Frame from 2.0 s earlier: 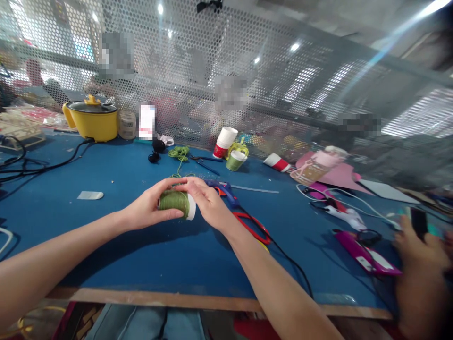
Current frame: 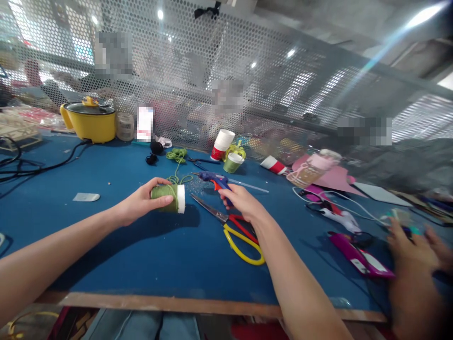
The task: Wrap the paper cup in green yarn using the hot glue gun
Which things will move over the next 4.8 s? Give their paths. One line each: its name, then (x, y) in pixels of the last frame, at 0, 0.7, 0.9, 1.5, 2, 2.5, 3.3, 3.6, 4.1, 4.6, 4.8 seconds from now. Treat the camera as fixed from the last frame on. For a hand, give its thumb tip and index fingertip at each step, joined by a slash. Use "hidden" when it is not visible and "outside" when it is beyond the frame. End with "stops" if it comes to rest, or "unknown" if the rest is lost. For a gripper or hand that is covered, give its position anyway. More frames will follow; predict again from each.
blue hot glue gun: (218, 183) (211, 188) (209, 194) (209, 194) (211, 193) stops
left hand: (174, 196)/(172, 186) (169, 193)/(164, 181) (170, 191)/(164, 181) (171, 195)/(165, 182) (170, 197)/(165, 182) (170, 198)/(166, 182) (171, 207)/(172, 187) (171, 206)/(173, 188) (170, 203)/(170, 184) stops
right hand: (218, 190)/(220, 195) (204, 201)/(206, 206) (203, 204)/(205, 212) (203, 205)/(205, 211) (206, 204)/(211, 215) (206, 204)/(206, 212) (206, 203)/(207, 209) stops

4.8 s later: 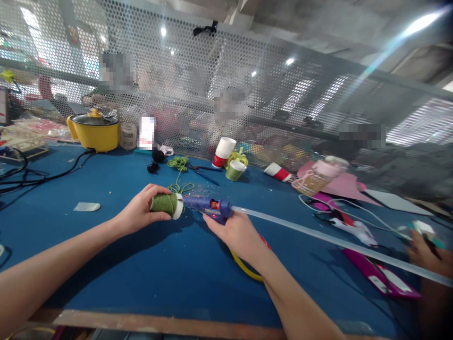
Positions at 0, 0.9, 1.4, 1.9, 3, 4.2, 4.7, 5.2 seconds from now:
blue hot glue gun: (211, 207) (212, 205) (213, 207) (211, 210) (223, 194) (221, 199) stops
right hand: (207, 215)/(205, 218) (208, 214)/(208, 219) (208, 215)/(207, 221) (206, 217)/(210, 226) (213, 202)/(217, 209) (172, 206)/(174, 205) (181, 194)/(183, 194) (182, 193)/(185, 193)

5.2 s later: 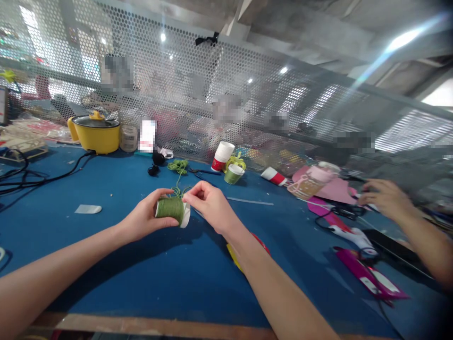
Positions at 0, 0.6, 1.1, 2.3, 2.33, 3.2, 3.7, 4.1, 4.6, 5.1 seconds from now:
paper cup wrapped in green yarn: (173, 211) (174, 218) (176, 219) (170, 207) (170, 207) (170, 209) (170, 210) (173, 210) (178, 207) (178, 223)
left hand: (178, 221)/(174, 194) (179, 224)/(176, 206) (181, 228)/(178, 207) (175, 199)/(170, 200) (175, 199)/(170, 200) (176, 204)/(171, 200) (177, 208)/(172, 202) (178, 215)/(172, 200) (182, 220)/(180, 188) (176, 241)/(190, 203)
right hand: (184, 196)/(187, 196) (185, 194)/(184, 188) (184, 194)/(184, 189) (184, 205)/(181, 211) (183, 207)/(180, 212) (182, 212)/(182, 219) (182, 211)/(185, 222) (189, 201)/(188, 210) (193, 202)/(193, 209) (200, 195)/(192, 203)

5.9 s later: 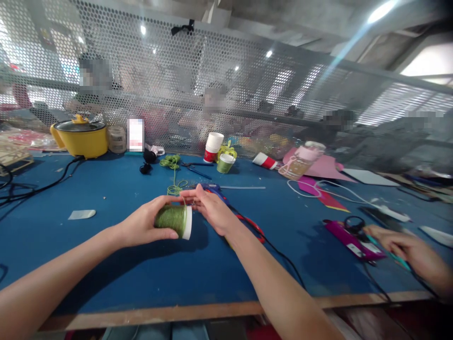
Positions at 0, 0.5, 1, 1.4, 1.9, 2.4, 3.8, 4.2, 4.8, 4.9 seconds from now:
paper cup wrapped in green yarn: (174, 221) (176, 227) (174, 214) (170, 206) (165, 197) (161, 193) (166, 199) (167, 200) (165, 197) (164, 197)
loose green yarn strand: (178, 189) (174, 179) stops
left hand: (177, 234)/(181, 201) (178, 244)/(180, 212) (177, 230)/(174, 201) (174, 215)/(170, 193) (167, 208)/(161, 187) (164, 204)/(158, 183) (164, 208)/(165, 189) (165, 210)/(167, 191) (166, 208)/(162, 187) (166, 208)/(161, 186)
right hand: (197, 183)/(180, 195) (198, 176)/(192, 186) (213, 197)/(214, 194) (211, 188)/(212, 192) (205, 195)/(204, 199) (200, 201)/(204, 207) (203, 199)/(209, 205) (203, 198)/(212, 207) (204, 200)/(208, 207) (204, 201)/(208, 208)

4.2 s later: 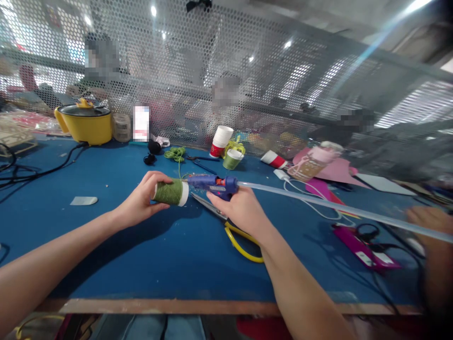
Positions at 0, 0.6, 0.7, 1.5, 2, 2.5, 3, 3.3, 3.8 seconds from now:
left hand: (168, 203)/(172, 183) (169, 201)/(166, 179) (169, 201)/(166, 178) (170, 199)/(164, 178) (168, 202)/(165, 180) (169, 204)/(171, 184) (169, 204)/(173, 186) (168, 202)/(169, 181) (168, 200)/(165, 179)

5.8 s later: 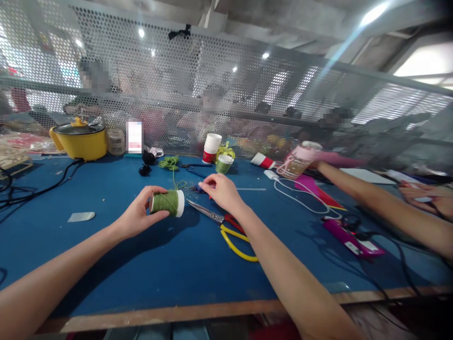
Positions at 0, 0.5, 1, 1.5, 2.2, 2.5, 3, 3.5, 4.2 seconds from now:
paper cup wrapped in green yarn: (167, 203) (168, 207) (170, 207) (174, 213) (175, 214) (176, 214) (176, 215) (176, 215) (175, 211)
left hand: (167, 210)/(166, 193) (170, 216)/(171, 197) (170, 215)/(168, 190) (174, 220)/(170, 202) (174, 223)/(170, 203) (175, 224)/(171, 203) (175, 227)/(172, 203) (174, 228)/(173, 203) (172, 224)/(172, 200)
right hand: (199, 186)/(204, 189) (170, 204)/(173, 203) (177, 197)/(179, 195) (182, 191)/(183, 186) (182, 191)/(183, 187) (182, 193)/(183, 190) (182, 195)/(183, 192) (182, 197)/(183, 193) (190, 185)/(191, 191)

